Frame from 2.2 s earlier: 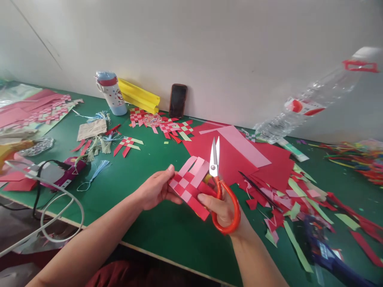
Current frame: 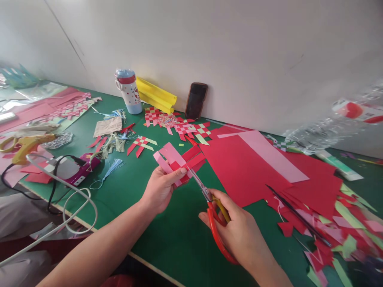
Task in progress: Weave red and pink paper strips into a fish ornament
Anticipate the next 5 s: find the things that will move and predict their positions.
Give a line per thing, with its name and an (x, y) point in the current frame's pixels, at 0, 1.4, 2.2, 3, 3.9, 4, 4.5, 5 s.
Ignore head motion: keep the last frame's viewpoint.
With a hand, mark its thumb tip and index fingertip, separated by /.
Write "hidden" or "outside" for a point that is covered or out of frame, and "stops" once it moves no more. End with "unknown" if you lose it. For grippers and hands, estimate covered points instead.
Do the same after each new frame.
red and pink woven paper fish: (178, 163) (178, 166) (178, 165) (191, 173) (181, 167) stops
red and yellow handled scissors: (212, 206) (214, 206) (229, 203) (237, 199) (213, 208) stops
left hand: (187, 167)/(186, 166) (188, 169)/(188, 165) (186, 167)/(184, 165) (189, 169)/(187, 167) (181, 163)/(172, 162) (182, 164)/(171, 161) (182, 164)/(172, 161) (184, 166)/(175, 163)
right hand: (200, 211)/(205, 194) (203, 211)/(206, 195) (216, 204)/(220, 188) (223, 201)/(227, 186) (203, 214)/(205, 195) stops

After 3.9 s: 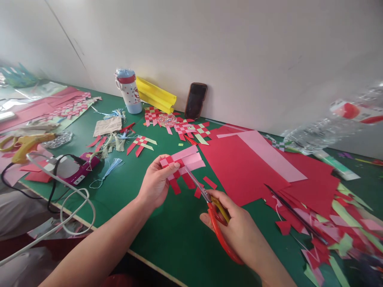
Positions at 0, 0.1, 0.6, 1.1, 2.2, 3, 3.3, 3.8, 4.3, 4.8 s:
left hand: (180, 162)/(171, 161) (181, 163)/(171, 160) (181, 163)/(172, 161) (183, 165)/(174, 163) (183, 164)/(174, 160) (180, 164)/(173, 160) (184, 165)/(176, 161) (184, 166)/(176, 161) (185, 166)/(176, 162) (187, 167)/(179, 164)

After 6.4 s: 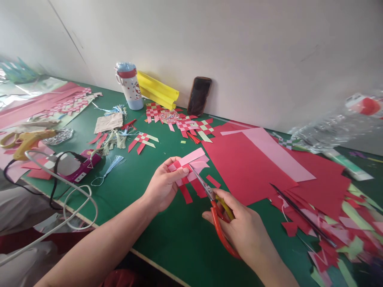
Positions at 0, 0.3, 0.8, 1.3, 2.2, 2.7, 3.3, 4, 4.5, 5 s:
red and pink woven paper fish: (187, 169) (186, 170) (181, 167) (186, 170) (198, 194) (202, 211) (201, 213) (211, 206) (213, 208) (216, 210)
red and yellow handled scissors: (215, 204) (216, 204) (223, 202) (231, 197) (232, 221) stops
left hand: (190, 168)/(183, 163) (191, 167)/(182, 163) (186, 165)/(178, 159) (186, 168)/(179, 154) (201, 186)/(196, 170) (213, 205)/(212, 184) (210, 196)/(214, 188) (208, 202)/(208, 196) (208, 207)/(209, 193) (203, 207)/(208, 188)
right hand: (204, 211)/(208, 194) (206, 207)/(210, 191) (213, 205)/(218, 190) (228, 204)/(228, 183) (227, 212)/(221, 200) (218, 205)/(217, 209) (218, 204)/(218, 213) (226, 199)/(223, 188) (225, 198)/(221, 194) (226, 197)/(225, 191)

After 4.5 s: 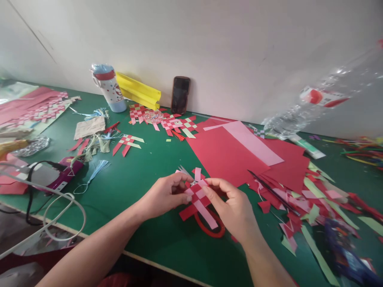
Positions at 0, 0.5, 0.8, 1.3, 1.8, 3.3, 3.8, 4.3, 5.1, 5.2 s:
red and pink woven paper fish: (197, 198) (200, 198) (200, 197) (200, 198) (196, 196) (187, 203) (190, 201) (186, 186) (157, 157) (158, 159)
left hand: (191, 197)/(193, 184) (188, 198)/(192, 180) (190, 197)/(192, 180) (191, 195)/(195, 182) (192, 188)/(188, 196) (192, 189)/(185, 195) (195, 193)/(190, 200) (187, 181)/(187, 185) (156, 149)/(159, 153) (157, 150)/(160, 153)
right hand: (205, 187)/(203, 183) (207, 186)/(207, 180) (208, 184)/(208, 178) (206, 188)/(207, 175) (203, 190)/(203, 177) (198, 196)/(191, 182) (199, 194)/(194, 179) (207, 190)/(203, 180) (213, 213)/(210, 196) (212, 211)/(208, 193)

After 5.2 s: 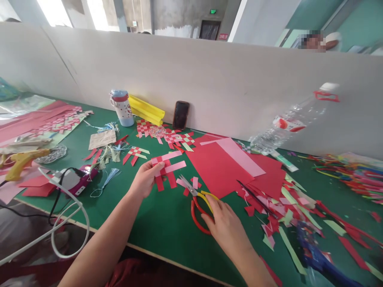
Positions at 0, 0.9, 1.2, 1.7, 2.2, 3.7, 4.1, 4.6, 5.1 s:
red and pink woven paper fish: (165, 168) (172, 175) (179, 185) (172, 188) (170, 189) (170, 180) (171, 169) (175, 165) (175, 169)
red and yellow handled scissors: (200, 201) (213, 225) (211, 230) (203, 230) hidden (196, 234) (200, 237) (198, 238) (215, 236)
left hand: (166, 161)/(166, 164) (175, 164)/(172, 168) (183, 176)/(182, 181) (178, 181)/(176, 187) (175, 182)/(174, 188) (177, 174)/(177, 180) (174, 161)/(172, 162) (177, 160)/(172, 161) (176, 163)/(169, 164)
right hand: (207, 213)/(204, 199) (215, 252)/(206, 216) (214, 250)/(200, 217) (205, 245)/(193, 219) unknown

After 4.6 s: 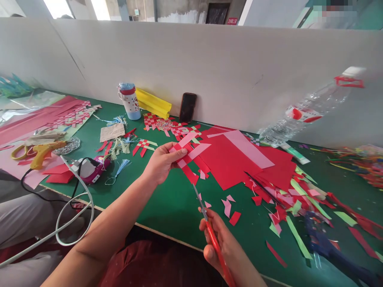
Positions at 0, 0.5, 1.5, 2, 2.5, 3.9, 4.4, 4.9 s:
red and yellow handled scissors: (208, 222) (224, 221) (203, 216) (202, 215) (201, 213) (221, 222) (206, 216) (202, 212)
right hand: (200, 239)/(200, 212) (219, 231)/(215, 208) (200, 225)/(195, 206) (201, 225)/(194, 205) (199, 221)/(193, 205) (213, 234)/(215, 211) (201, 228)/(200, 206) (202, 221)/(197, 202)

